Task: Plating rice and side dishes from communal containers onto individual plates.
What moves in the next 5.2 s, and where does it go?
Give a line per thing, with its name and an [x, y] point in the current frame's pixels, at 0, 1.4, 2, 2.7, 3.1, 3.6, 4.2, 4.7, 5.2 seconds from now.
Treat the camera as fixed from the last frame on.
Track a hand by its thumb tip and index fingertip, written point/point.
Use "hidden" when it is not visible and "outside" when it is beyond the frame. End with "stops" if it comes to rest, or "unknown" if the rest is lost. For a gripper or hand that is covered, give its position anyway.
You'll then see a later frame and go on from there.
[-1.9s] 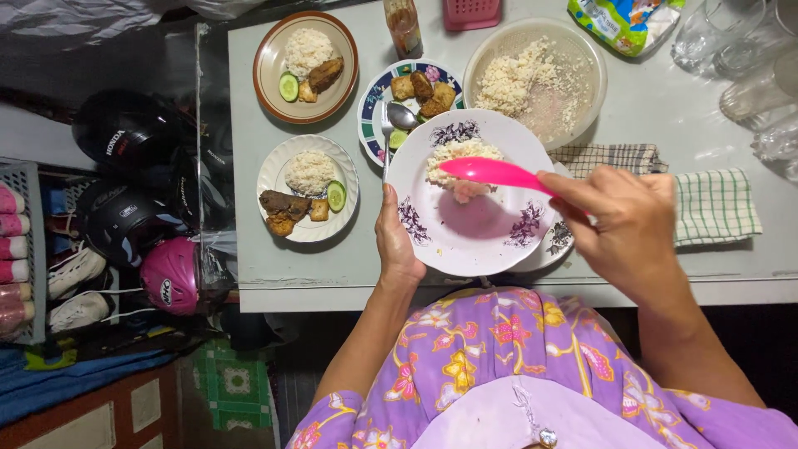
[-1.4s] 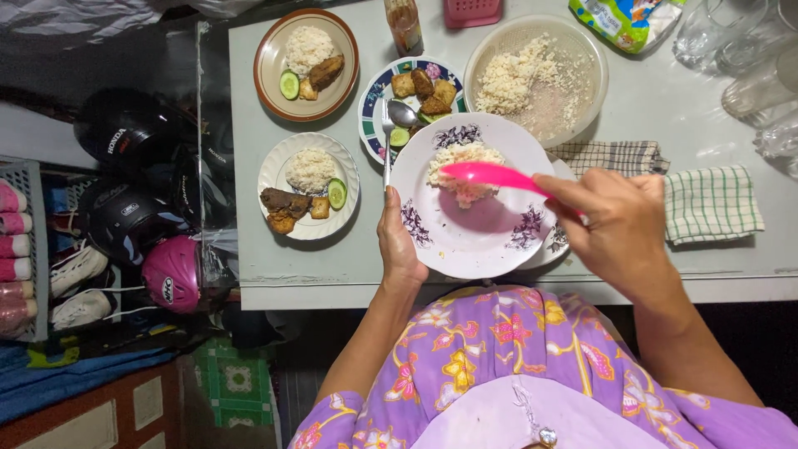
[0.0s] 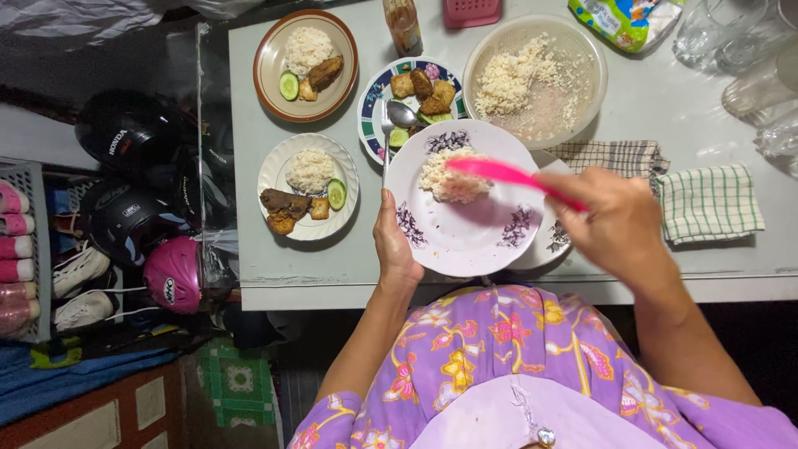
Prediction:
white floral plate with rice: [465, 198] [450, 189] [452, 189] [465, 186] [465, 185] [451, 192] stops
pink plastic rice paddle: [514, 176] [549, 118] [538, 119] [533, 154] [536, 157] [556, 90] [525, 116] [531, 115] [526, 123]
right hand: [546, 204]/[539, 183] [572, 132]/[566, 119] [567, 134]/[559, 131] [571, 178]/[564, 158] [575, 179]/[569, 160] [590, 114]/[585, 93] [551, 127]/[541, 114] [555, 123]/[548, 116] [548, 137]/[546, 127]

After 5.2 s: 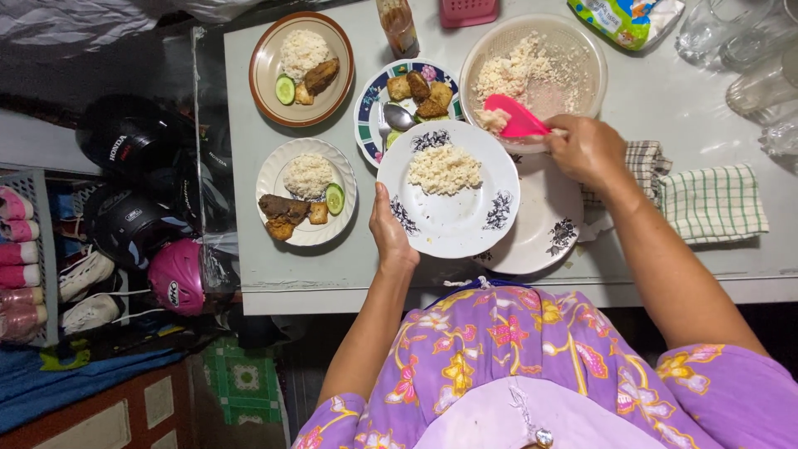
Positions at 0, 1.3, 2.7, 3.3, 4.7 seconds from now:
white floral plate with rice: [448, 190] [464, 194] [463, 216] [476, 220] [444, 204]
pink plastic rice paddle: [526, 122] [517, 169] [518, 184] [542, 191] [530, 92]
left hand: [377, 185]/[394, 174] [377, 193]/[403, 177] [377, 205]/[406, 192] [392, 202]/[420, 191] [375, 203]/[394, 190]
right hand: [548, 137]/[547, 127] [560, 201]/[549, 177] [557, 220]/[550, 196] [577, 234]/[574, 207] [566, 114]/[559, 99]

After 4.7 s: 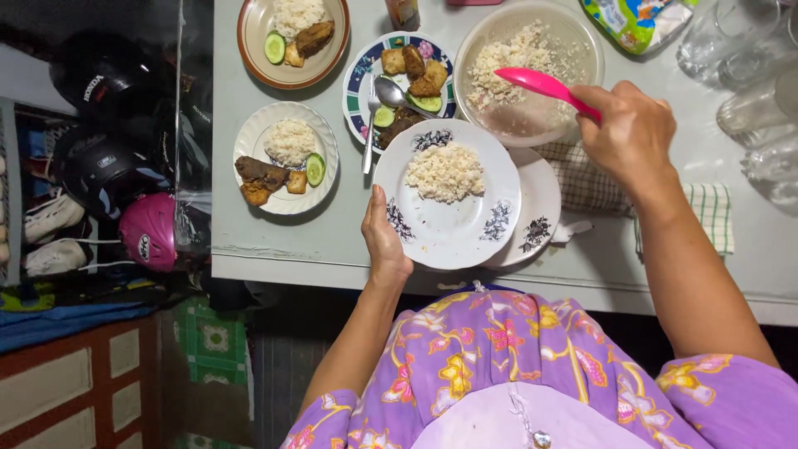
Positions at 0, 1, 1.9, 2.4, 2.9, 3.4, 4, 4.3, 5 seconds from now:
white floral plate with rice: [446, 195] [438, 193] [434, 191] [434, 191] [429, 204] [427, 195] [423, 182] stops
pink plastic rice paddle: [549, 87] [514, 113] [514, 92] [493, 99] [516, 101] [531, 88] [505, 117] [512, 105] [498, 104]
left hand: [375, 187]/[395, 174] [365, 191]/[384, 179] [362, 190]/[382, 179] [363, 191]/[381, 181] [364, 201]/[379, 190] [353, 198]/[373, 185] [351, 185]/[370, 172] [348, 188]/[366, 176] [350, 191]/[367, 178]
right hand: [583, 115]/[577, 98] [534, 123]/[532, 109] [545, 96]/[536, 91] [521, 103]/[517, 106] [527, 123]/[534, 98] [564, 94]/[558, 82] [536, 127]/[531, 120] [546, 119]/[539, 114] [533, 119]/[526, 112]

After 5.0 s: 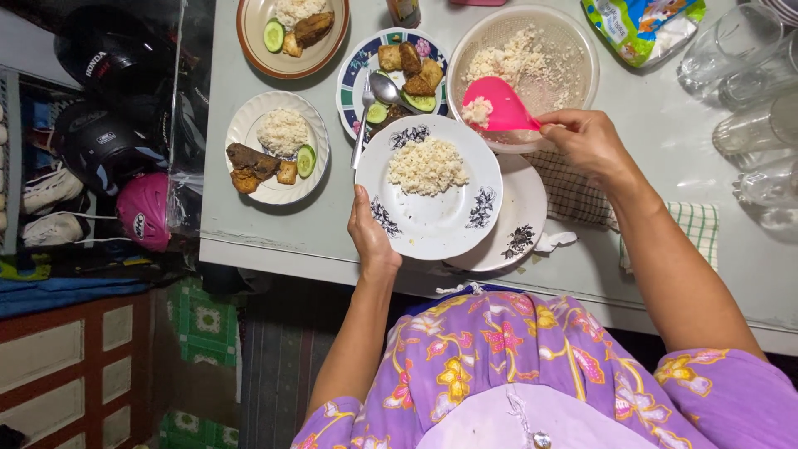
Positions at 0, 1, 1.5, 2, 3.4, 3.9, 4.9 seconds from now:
white floral plate with rice: [429, 187] [405, 193] [363, 226] [367, 225] [382, 217] stops
pink plastic rice paddle: [510, 112] [460, 150] [419, 179] [446, 156] [395, 207] [406, 190] [392, 197]
left hand: [355, 187]/[373, 175] [338, 194]/[363, 181] [316, 221]/[339, 210] [328, 216]/[345, 209] [346, 217]/[342, 203] [365, 213]/[361, 197] [359, 217]/[357, 191]
right hand: [544, 130]/[538, 123] [497, 184]/[488, 157] [445, 207]/[443, 184] [447, 204]/[459, 202] [421, 234]/[411, 216] [430, 222]/[424, 202] [428, 213]/[405, 201]

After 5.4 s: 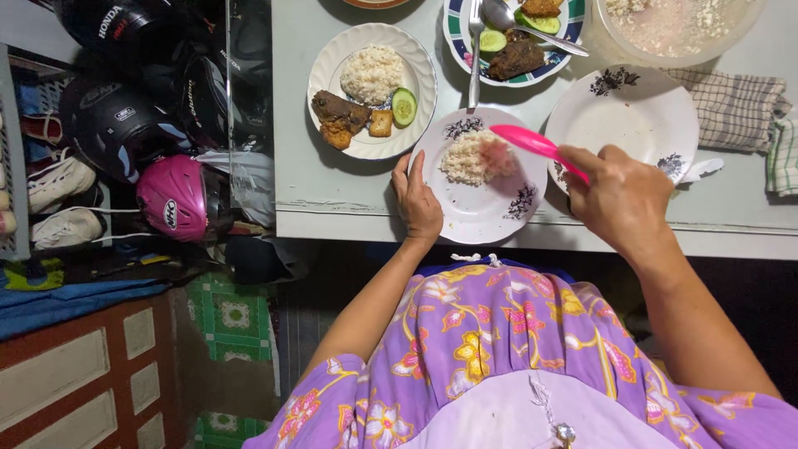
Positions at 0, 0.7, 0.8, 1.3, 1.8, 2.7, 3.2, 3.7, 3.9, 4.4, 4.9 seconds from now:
pink plastic rice paddle: [537, 145] [522, 176] [529, 174] [523, 151] [495, 166] [487, 178] [475, 164] [493, 142] [493, 149] [518, 145] [488, 144]
left hand: [420, 186]/[420, 152] [418, 184]/[420, 151] [419, 184]/[420, 151] [420, 183]/[422, 153] [421, 182]/[420, 151] [420, 181]/[422, 154] [416, 175]/[407, 152] stops
right hand: [568, 178]/[560, 152] [551, 187]/[540, 176] [570, 180]/[548, 173] [562, 180]/[548, 162] [531, 193]/[516, 176] [521, 207]/[510, 184] [518, 178]/[494, 163] [543, 153]/[513, 143] [546, 159]/[515, 151] [558, 176]/[545, 157] [526, 172]/[512, 150]

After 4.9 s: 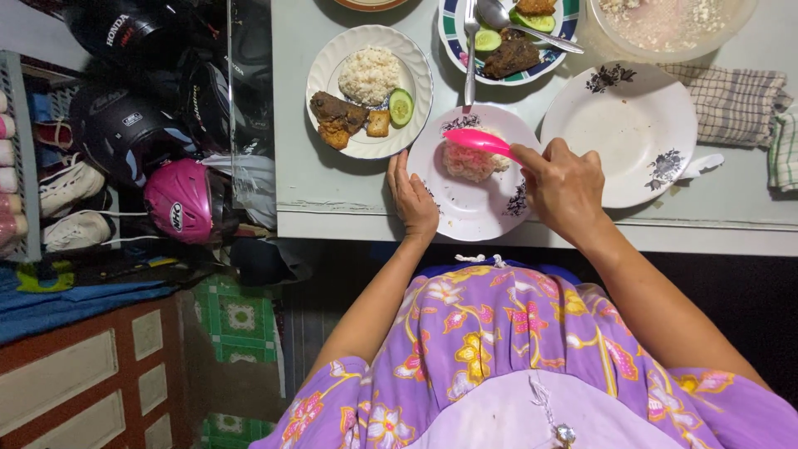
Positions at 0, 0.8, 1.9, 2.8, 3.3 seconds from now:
pink plastic rice paddle: [487, 143] [516, 165] [504, 154] [527, 149] [522, 132]
left hand: [413, 174]/[404, 151] [412, 175]/[403, 152] [420, 182]/[413, 153] [424, 187]/[441, 159] [421, 186]/[427, 153]
right hand: [525, 171]/[512, 150] [554, 192]/[542, 170] [536, 187]/[526, 164] [555, 150]/[547, 151] [552, 162]/[543, 142]

